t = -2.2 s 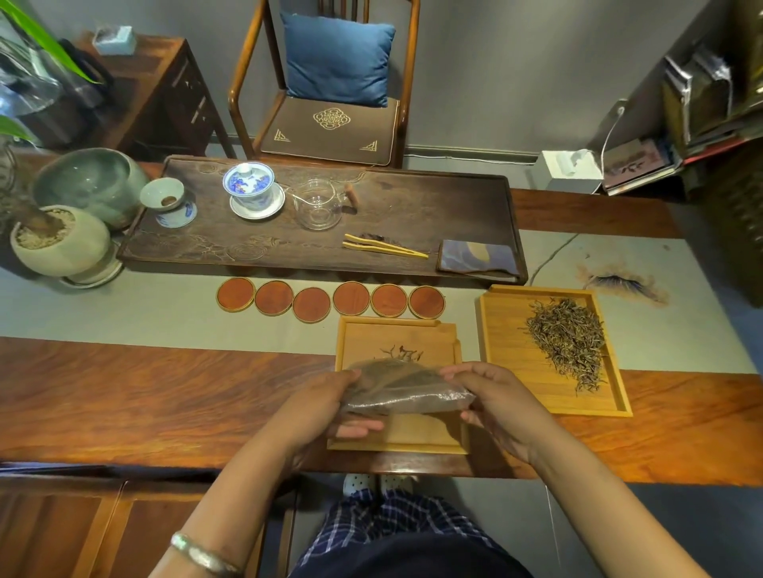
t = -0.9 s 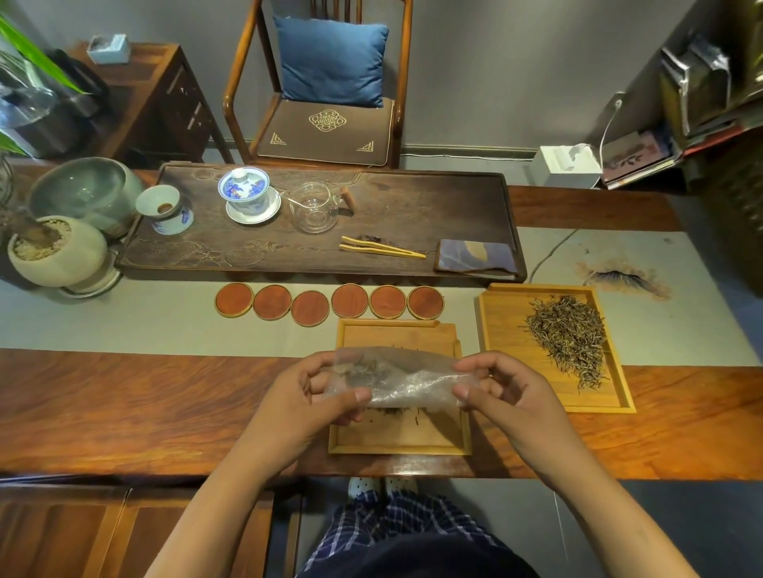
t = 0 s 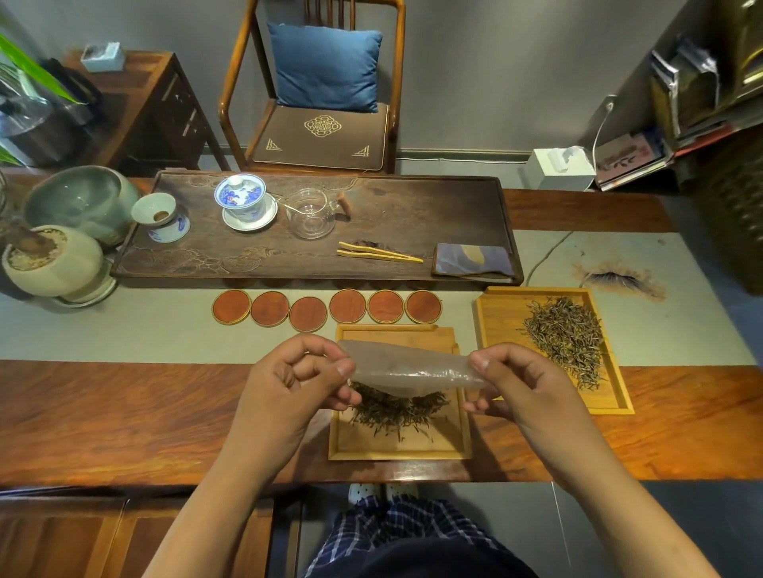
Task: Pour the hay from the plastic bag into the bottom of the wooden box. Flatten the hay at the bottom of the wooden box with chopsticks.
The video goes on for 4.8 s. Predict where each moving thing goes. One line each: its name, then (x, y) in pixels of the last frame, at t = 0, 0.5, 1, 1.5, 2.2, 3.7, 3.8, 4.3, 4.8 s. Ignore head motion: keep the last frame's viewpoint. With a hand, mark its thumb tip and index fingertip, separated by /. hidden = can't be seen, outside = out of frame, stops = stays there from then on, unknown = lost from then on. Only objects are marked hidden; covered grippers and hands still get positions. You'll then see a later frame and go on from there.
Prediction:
clear plastic bag: (408, 368) (406, 384) (414, 407) (417, 385) (435, 195) (421, 204) stops
bamboo chopsticks (tongs): (379, 253) (379, 253) (379, 253) (379, 253) hidden (361, 251) (365, 257) (400, 407) (395, 426)
bunch of dried hay (tea leaves): (396, 409) (396, 409) (396, 409) (396, 409) (396, 409) (396, 409) (396, 409) (396, 391) (398, 389)
left hand: (351, 370)/(347, 361) (311, 339)/(334, 348) (360, 370)/(367, 360) (371, 374)/(366, 332) (399, 179)/(386, 160) (319, 355)/(325, 351) (320, 376)/(321, 373) (333, 420)/(329, 425) (333, 424)/(329, 429)
right hand: (477, 362)/(461, 365) (479, 359)/(458, 360) (513, 382)/(488, 378) (486, 339)/(444, 357) (462, 193)/(465, 193) (375, 256)/(382, 252) (374, 269)/(383, 265) (406, 427)/(405, 417) (405, 446)/(403, 439)

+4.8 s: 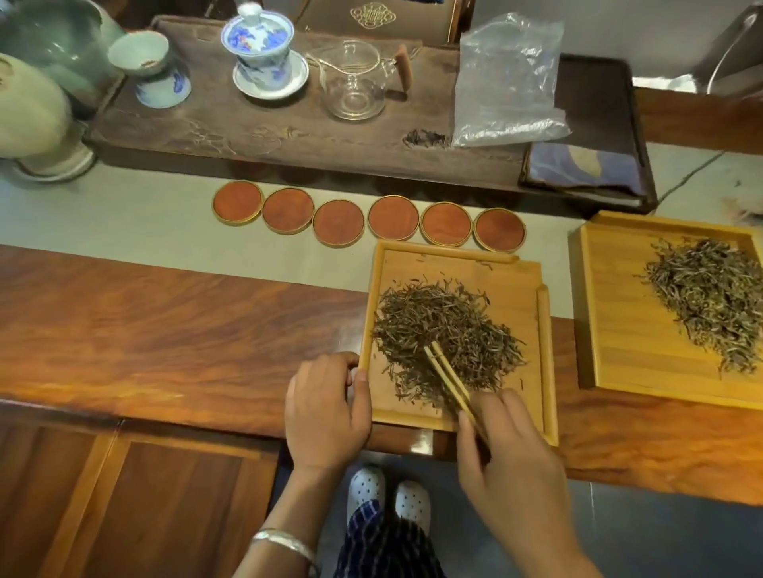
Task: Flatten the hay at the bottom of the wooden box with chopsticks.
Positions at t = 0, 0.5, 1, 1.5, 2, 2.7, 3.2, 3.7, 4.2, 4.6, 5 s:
bamboo chopsticks (tongs): (454, 386) (419, 373) (417, 400) (409, 381) (451, 380) (427, 401) (463, 389) (485, 384) (533, 398) (530, 409) (546, 432)
right hand: (466, 416)/(463, 407) (433, 408)/(435, 395) (429, 434)/(435, 420) (421, 424)/(428, 408) (462, 417)/(470, 403) (433, 431)/(442, 410) (471, 414)/(477, 397) (485, 409)/(495, 392) (525, 422)/(537, 408) (521, 431)/(532, 417) (530, 449)/(538, 434)

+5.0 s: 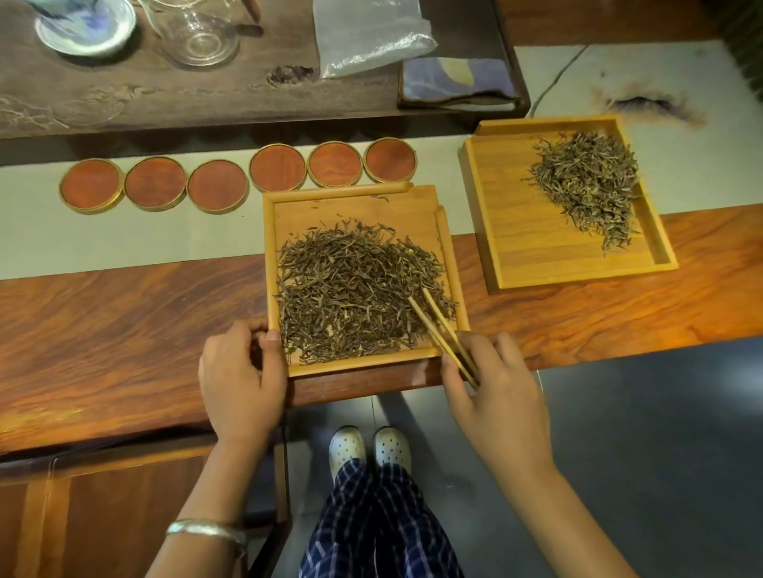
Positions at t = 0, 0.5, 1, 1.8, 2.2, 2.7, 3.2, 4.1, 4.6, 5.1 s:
bamboo chopsticks (tongs): (444, 335) (436, 315) (438, 325) (347, 355) (333, 355) (421, 358) (377, 288) (337, 255) (312, 264) (320, 288)
bunch of dried hay (tea leaves): (358, 291) (360, 292) (361, 292) (361, 291) (360, 291) (361, 292) (345, 291) (336, 278) (335, 266) (347, 269)
right hand: (448, 359)/(454, 344) (442, 335)/(448, 320) (445, 350)/(451, 329) (356, 381)/(362, 361) (346, 381)/(352, 359) (425, 385)/(430, 362) (387, 314)/(393, 291) (347, 276)/(355, 261) (326, 284)/(331, 268) (334, 310)/(340, 291)

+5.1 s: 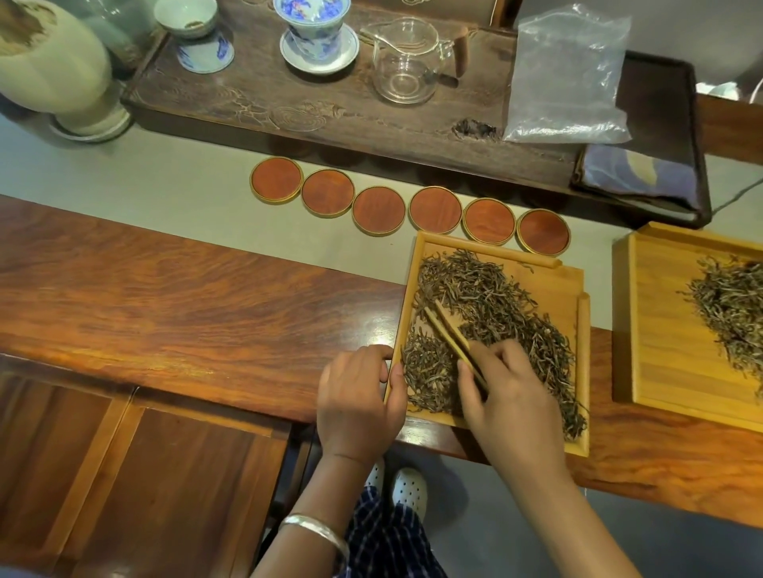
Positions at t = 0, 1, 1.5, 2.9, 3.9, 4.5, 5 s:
bamboo chopsticks (tongs): (453, 340) (514, 351) (563, 340) (544, 329) (577, 345) (532, 378) (590, 396)
right hand: (464, 368)/(471, 349) (518, 379)/(527, 358) (567, 362)/(576, 346) (547, 349)/(558, 334) (583, 364)/(592, 358) (537, 404)/(542, 383) (593, 423)/(598, 410)

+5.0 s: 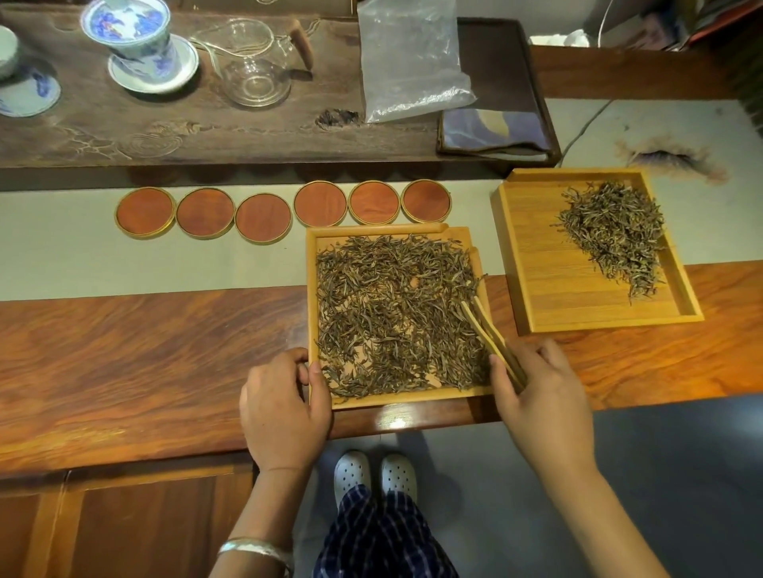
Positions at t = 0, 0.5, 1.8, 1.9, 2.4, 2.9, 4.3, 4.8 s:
bamboo chopsticks (tongs): (491, 338) (476, 340) (399, 281) (391, 271) (357, 268) (356, 266) (439, 271) (444, 273)
bunch of dried hay (tea leaves): (399, 315) (399, 314) (383, 314) (383, 311) (374, 310) (372, 310) (391, 314) (392, 314)
right hand: (498, 362)/(501, 349) (482, 365)/(486, 348) (405, 294)/(412, 281) (398, 282)/(406, 274) (364, 284)/(373, 267) (362, 283)/(372, 269) (443, 290)/(452, 271) (447, 290)/(456, 272)

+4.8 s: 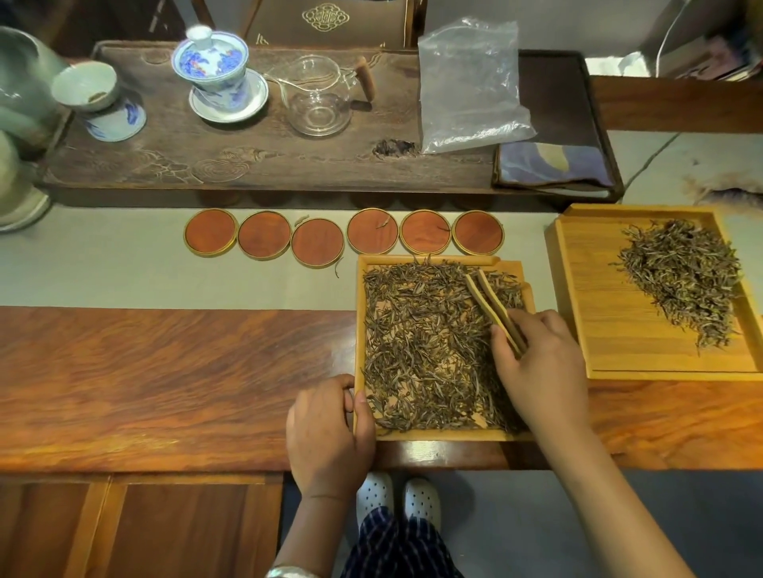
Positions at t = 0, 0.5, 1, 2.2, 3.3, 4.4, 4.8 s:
bamboo chopsticks (tongs): (496, 310) (417, 366) (426, 369) (577, 442) (546, 430) (454, 420) (443, 409)
right hand: (498, 328)/(508, 309) (424, 390)/(430, 370) (437, 393)/(443, 373) (576, 476)/(583, 457) (554, 460)/(557, 440) (463, 445)/(466, 426) (453, 434)/(457, 414)

